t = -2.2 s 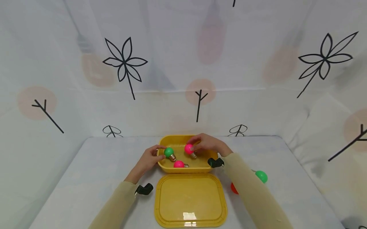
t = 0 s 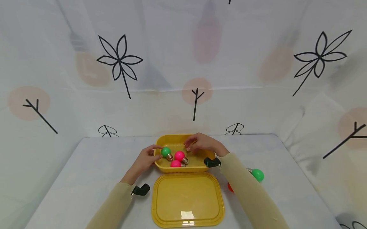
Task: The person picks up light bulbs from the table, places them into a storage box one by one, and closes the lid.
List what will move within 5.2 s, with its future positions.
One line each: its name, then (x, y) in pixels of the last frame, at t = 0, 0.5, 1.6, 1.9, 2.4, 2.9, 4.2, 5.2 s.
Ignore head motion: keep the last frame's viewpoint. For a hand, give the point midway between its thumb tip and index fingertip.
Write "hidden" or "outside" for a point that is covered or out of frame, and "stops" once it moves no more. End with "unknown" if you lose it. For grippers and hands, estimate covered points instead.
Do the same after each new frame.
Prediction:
right hand: (191, 148) (190, 146) (196, 144) (200, 145) (212, 151) (226, 160) (239, 185) (237, 188)

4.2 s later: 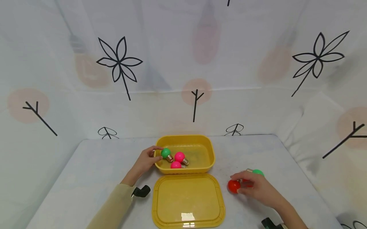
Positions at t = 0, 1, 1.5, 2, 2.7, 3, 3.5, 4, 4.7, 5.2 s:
red light bulb: (234, 186) (232, 187) (232, 186) (230, 185) (229, 184) (230, 183) (230, 181) (229, 180) (227, 176) (226, 173)
right hand: (239, 186) (237, 189) (236, 188) (235, 187) (233, 186) (233, 185) (234, 183) (235, 182) (232, 177) (232, 175)

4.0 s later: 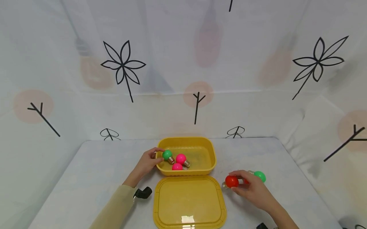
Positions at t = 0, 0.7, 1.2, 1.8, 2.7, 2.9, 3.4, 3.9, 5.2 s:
red light bulb: (231, 182) (229, 178) (228, 175) (226, 171) (219, 164) (216, 162) (211, 160) (206, 158) (195, 148)
right hand: (236, 184) (233, 179) (233, 177) (231, 173) (224, 165) (221, 164) (215, 161) (211, 158) (200, 147)

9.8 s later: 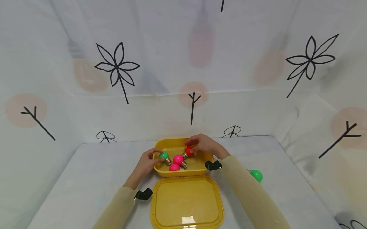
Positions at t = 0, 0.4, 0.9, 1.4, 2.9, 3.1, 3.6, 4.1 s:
right hand: (193, 148) (193, 146) (192, 145) (193, 144) (194, 141) (193, 141) (195, 142) (198, 142)

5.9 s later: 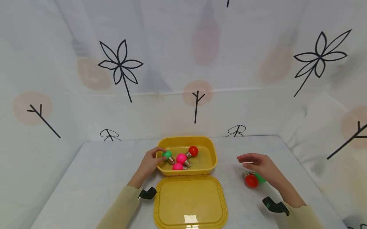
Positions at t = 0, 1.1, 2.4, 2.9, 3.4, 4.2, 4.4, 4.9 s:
red light bulb: (251, 181) (250, 180) (248, 181) (247, 182) (247, 183) (245, 182) (245, 181) (243, 179)
right hand: (246, 161) (256, 180) (254, 185) (253, 186) (253, 186) (252, 184) (251, 184) (250, 181)

